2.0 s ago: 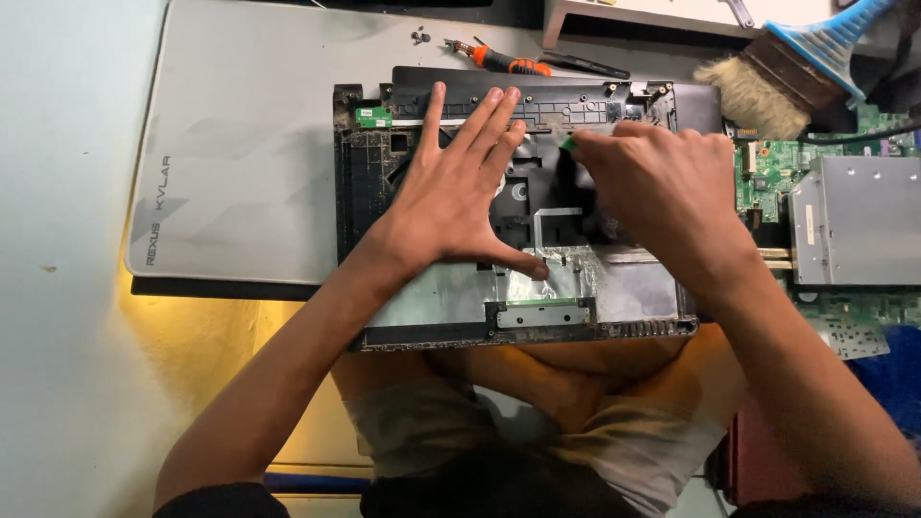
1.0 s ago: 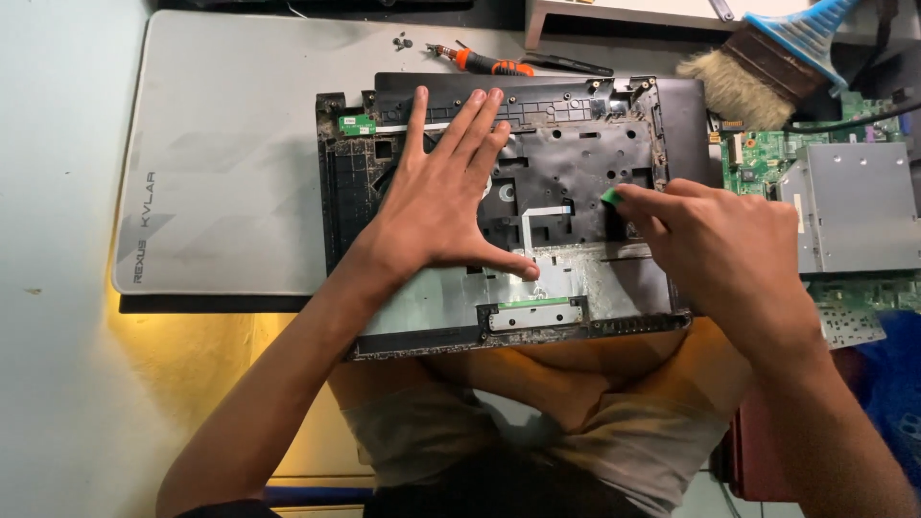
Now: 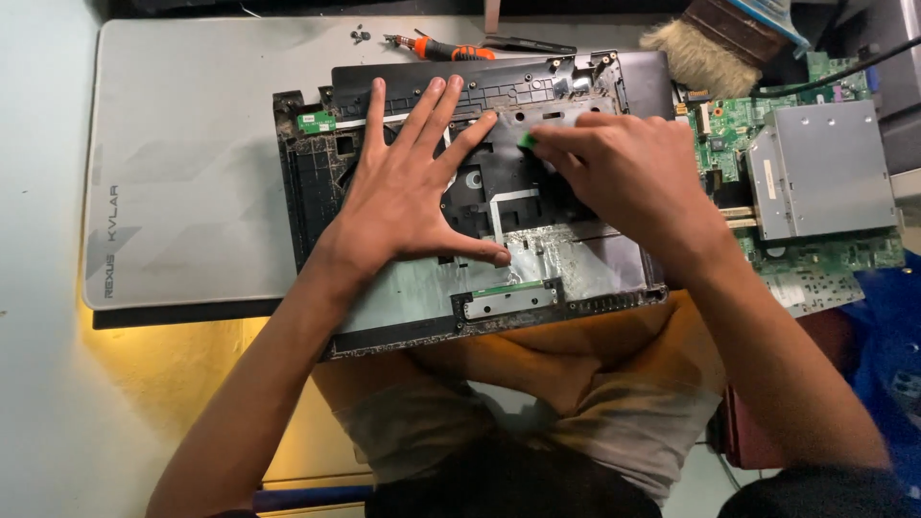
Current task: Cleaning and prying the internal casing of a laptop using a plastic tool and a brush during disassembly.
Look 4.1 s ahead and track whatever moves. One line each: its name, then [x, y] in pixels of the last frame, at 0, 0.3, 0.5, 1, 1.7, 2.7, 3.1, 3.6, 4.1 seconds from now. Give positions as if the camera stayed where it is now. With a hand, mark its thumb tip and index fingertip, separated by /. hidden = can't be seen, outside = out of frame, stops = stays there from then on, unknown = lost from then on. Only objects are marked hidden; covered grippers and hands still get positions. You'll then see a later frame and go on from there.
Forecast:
green plastic pry tool: [528, 141] [598, 214] [562, 212] [569, 206] [561, 247] [550, 235] [534, 239] [539, 237] [513, 245]
left hand: [507, 267]/[498, 110] [507, 267]/[498, 107] [506, 266]/[497, 108] [510, 248]/[497, 108] [504, 200]/[497, 112] stops
right hand: [537, 145]/[532, 147] [618, 226]/[599, 203] [578, 214]/[556, 196] [589, 221]/[564, 195] [587, 270]/[554, 238] [575, 244]/[547, 229] [561, 247]/[530, 225] [554, 253]/[539, 232] [540, 245]/[518, 236]

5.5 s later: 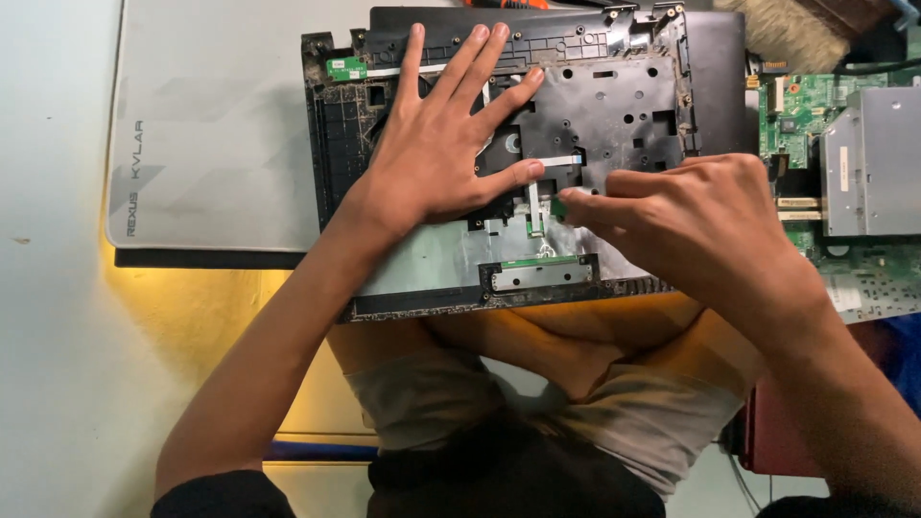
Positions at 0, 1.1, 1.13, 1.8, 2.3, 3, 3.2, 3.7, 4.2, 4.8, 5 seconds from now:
green plastic pry tool: [560, 209] [550, 214] [553, 210] [583, 208] [651, 235] [630, 237] [617, 239] [610, 234] [673, 230] stops
right hand: [578, 219]/[576, 213] [565, 231]/[562, 203] [570, 226]/[563, 204] [612, 232]/[578, 197] [677, 245]/[651, 223] [650, 251]/[631, 232] [636, 258]/[626, 237] [634, 248]/[624, 226] [714, 254]/[691, 218] [674, 254]/[632, 227] [664, 257]/[627, 225]

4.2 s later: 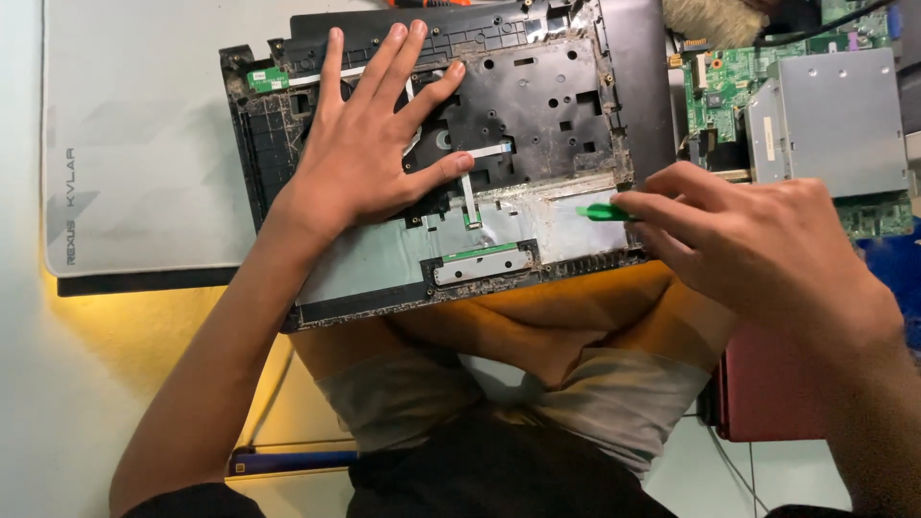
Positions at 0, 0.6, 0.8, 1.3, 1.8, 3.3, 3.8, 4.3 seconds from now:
green plastic pry tool: [607, 213] [608, 214] [612, 212] [567, 219] [555, 225] [567, 213] [553, 208] [557, 203]
right hand: [648, 232]/[623, 199] [611, 236]/[568, 213] [603, 240]/[564, 212] [606, 209]/[599, 221] [597, 234]/[557, 224] [601, 230]/[569, 207] [577, 220]/[565, 206] [575, 212]/[565, 202]

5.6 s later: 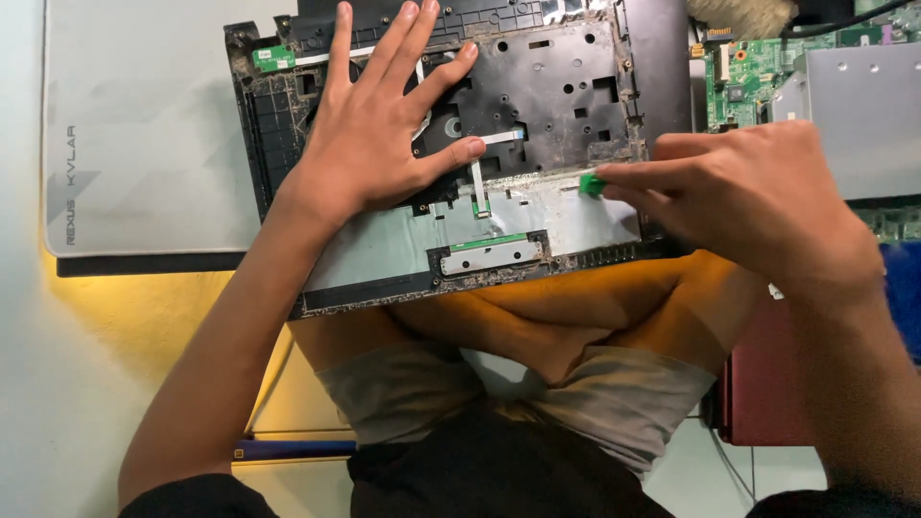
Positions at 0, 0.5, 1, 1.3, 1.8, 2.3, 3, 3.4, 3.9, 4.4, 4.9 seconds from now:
green plastic pry tool: [591, 186] [633, 178] [626, 183] [573, 185] [597, 172] [595, 173] [599, 170] [591, 170] [519, 182] [499, 184] [589, 172]
right hand: [617, 192]/[596, 176] [658, 193]/[641, 166] [650, 194]/[631, 170] [598, 191]/[570, 171] [617, 185]/[601, 166] [609, 176]/[602, 163] [619, 182]/[607, 163] [606, 178]/[595, 158] [537, 199]/[513, 168] [514, 203]/[495, 177] [598, 187]/[597, 161]

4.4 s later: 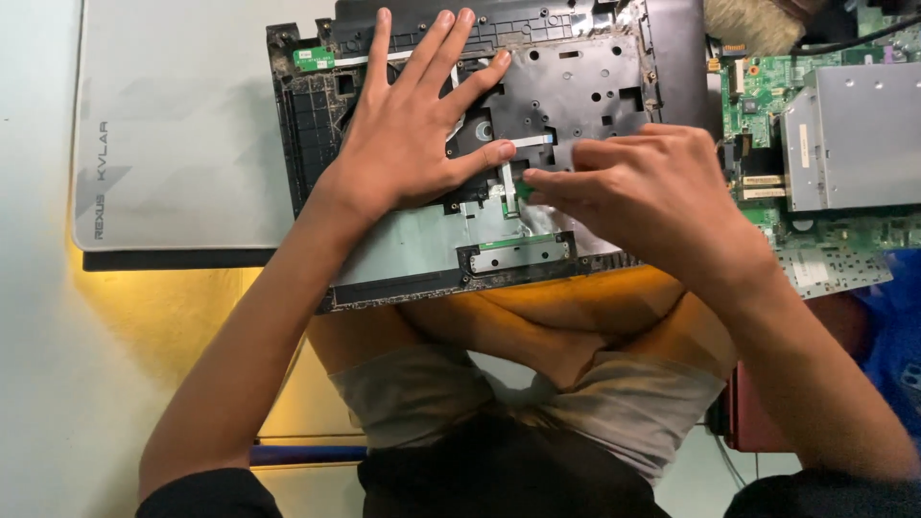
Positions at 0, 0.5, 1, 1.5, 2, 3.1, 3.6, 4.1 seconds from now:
black laptop palmrest casing: [473, 150] [471, 152] [443, 144] [441, 157] [406, 214] [300, 207] [298, 197] [292, 195]
green plastic pry tool: [524, 189] [610, 179] [699, 106] [686, 101] stops
blue-handled paintbrush: [763, 20] [763, 20] [763, 20] outside outside [141, 49] [85, 18] [53, 24]
left hand: [515, 149]/[514, 54] [513, 148]/[509, 56] [482, 112]/[442, 26] [409, 85]/[326, 77] [290, 203]/[277, 187] [303, 193]/[198, 101] [308, 192]/[211, 95] [309, 190]/[201, 104]
right hand: [542, 206]/[525, 180] [622, 193]/[621, 167] [682, 118]/[682, 69] outside outside [294, 95]/outside [247, 53]/outside [236, 71]/[217, 18]

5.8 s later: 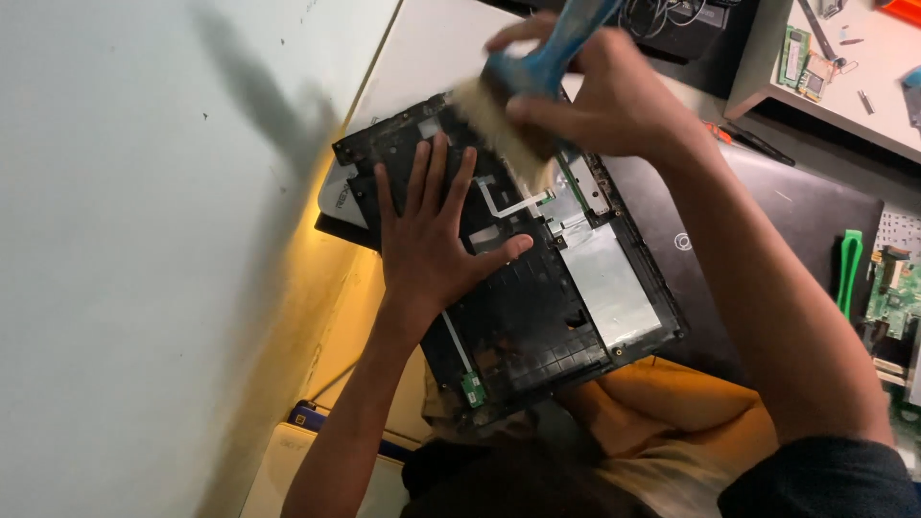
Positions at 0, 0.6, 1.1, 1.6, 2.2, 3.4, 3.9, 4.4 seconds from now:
black laptop palmrest casing: [507, 242] [509, 242] [508, 246] [515, 262] [528, 244] [433, 161] [421, 133] [535, 148]
blue-handled paintbrush: [528, 92] [590, 77] [641, 64] [813, 238] [840, 269] [794, 291] [696, 277] [802, 250]
left hand: [529, 242]/[473, 146] [530, 241]/[473, 147] [553, 215]/[523, 128] [553, 248]/[548, 215] [467, 325]/[431, 288] [390, 126]/[390, 7] [361, 110]/[357, 22] [405, 121]/outside

